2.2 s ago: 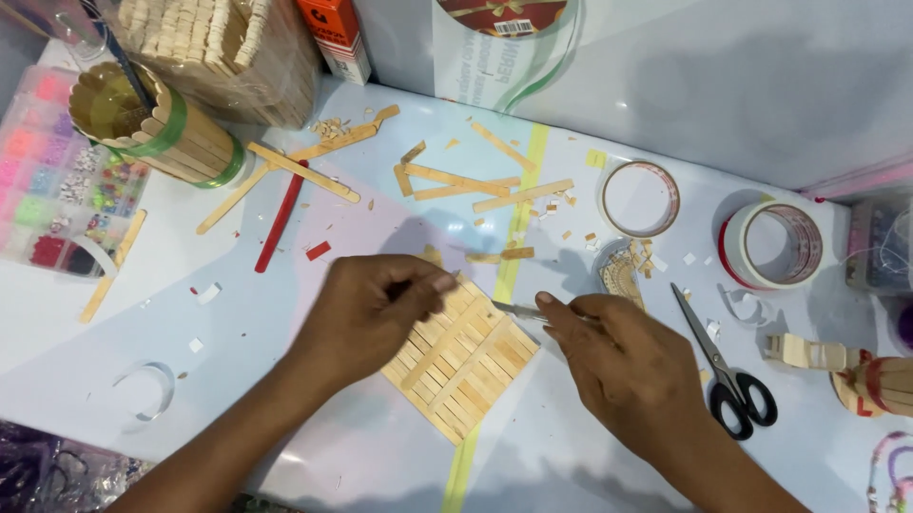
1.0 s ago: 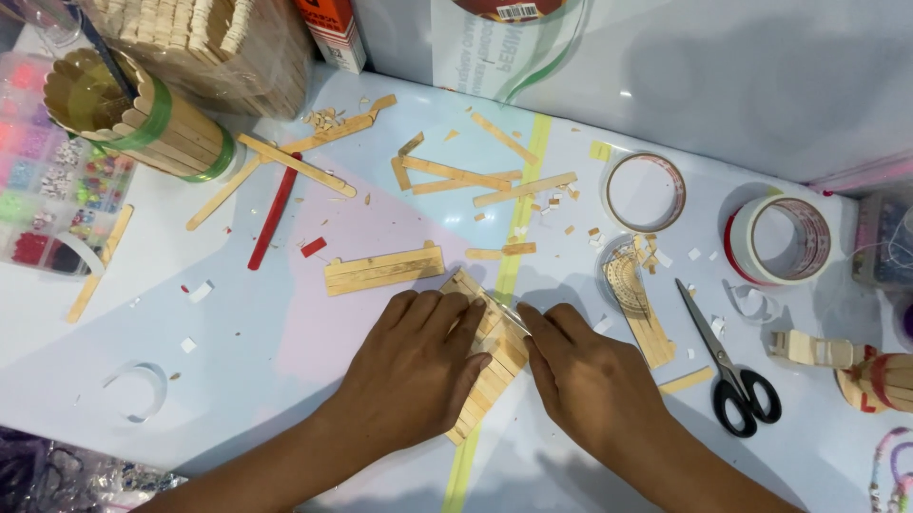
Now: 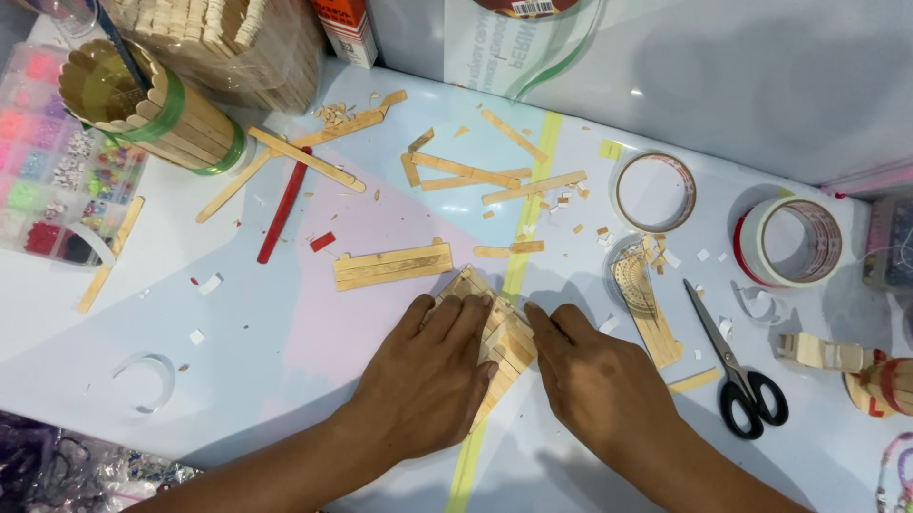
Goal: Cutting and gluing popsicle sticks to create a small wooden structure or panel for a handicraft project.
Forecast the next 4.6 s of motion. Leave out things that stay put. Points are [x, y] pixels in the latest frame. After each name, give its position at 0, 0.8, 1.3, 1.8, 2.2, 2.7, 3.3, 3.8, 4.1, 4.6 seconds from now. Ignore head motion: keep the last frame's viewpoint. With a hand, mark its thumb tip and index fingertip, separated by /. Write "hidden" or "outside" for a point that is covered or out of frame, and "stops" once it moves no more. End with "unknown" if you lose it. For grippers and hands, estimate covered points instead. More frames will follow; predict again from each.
metal craft knife: [526, 322] [532, 322] [531, 323] [545, 294] [553, 298] [582, 315] [575, 351] [556, 348] [549, 346] [547, 346]
left hand: [496, 367]/[483, 304] [497, 378]/[481, 314] [495, 378]/[480, 315] [493, 379]/[485, 307] [492, 356]/[487, 298] [463, 309]/[492, 294] [487, 350]/[502, 325] [465, 353]/[503, 319] stops
right hand: [542, 348]/[530, 303] [544, 343]/[533, 304] [543, 343]/[532, 305] [577, 326]/[557, 287] [571, 321]/[564, 291] [599, 341]/[593, 306] [582, 372]/[572, 333] [564, 369]/[557, 332] [559, 369]/[552, 330] [558, 368]/[550, 328]

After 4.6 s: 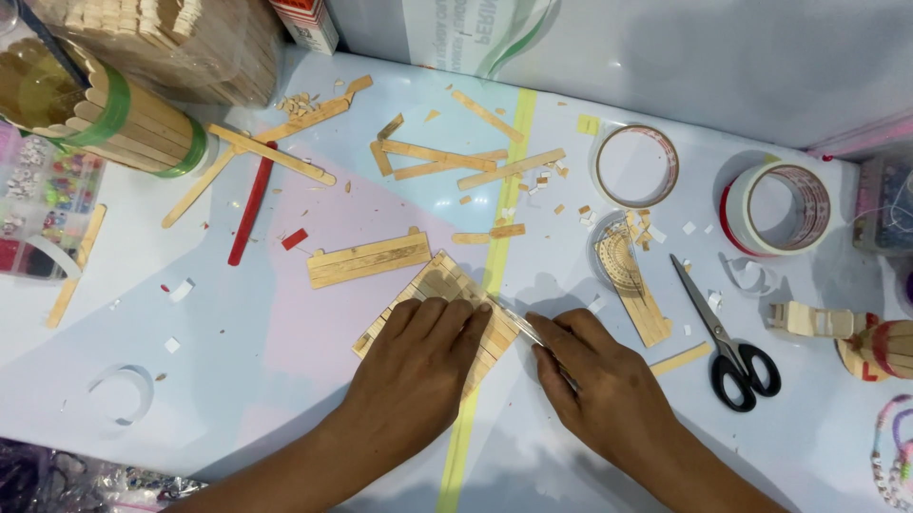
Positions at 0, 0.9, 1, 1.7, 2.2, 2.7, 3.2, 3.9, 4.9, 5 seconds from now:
left hand: [446, 341]/[481, 305] [444, 342]/[482, 305] [444, 343]/[482, 305] [444, 343]/[481, 305] [445, 342]/[481, 306] [494, 363]/[485, 307] stops

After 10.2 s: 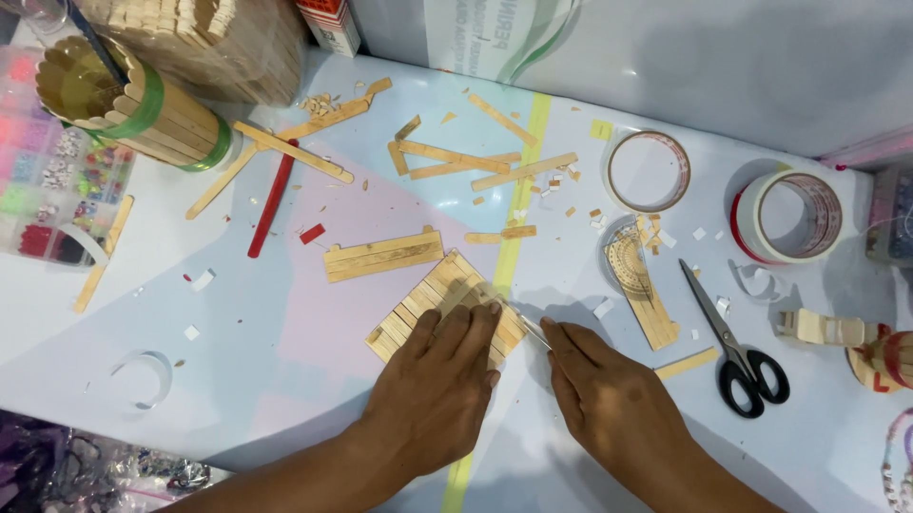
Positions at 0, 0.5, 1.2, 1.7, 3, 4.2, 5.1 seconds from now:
left hand: [497, 375]/[491, 309] [498, 378]/[490, 311] [497, 375]/[491, 310] [499, 376]/[493, 310] [499, 381]/[491, 307] [525, 393]/[499, 314] [517, 393]/[496, 316]

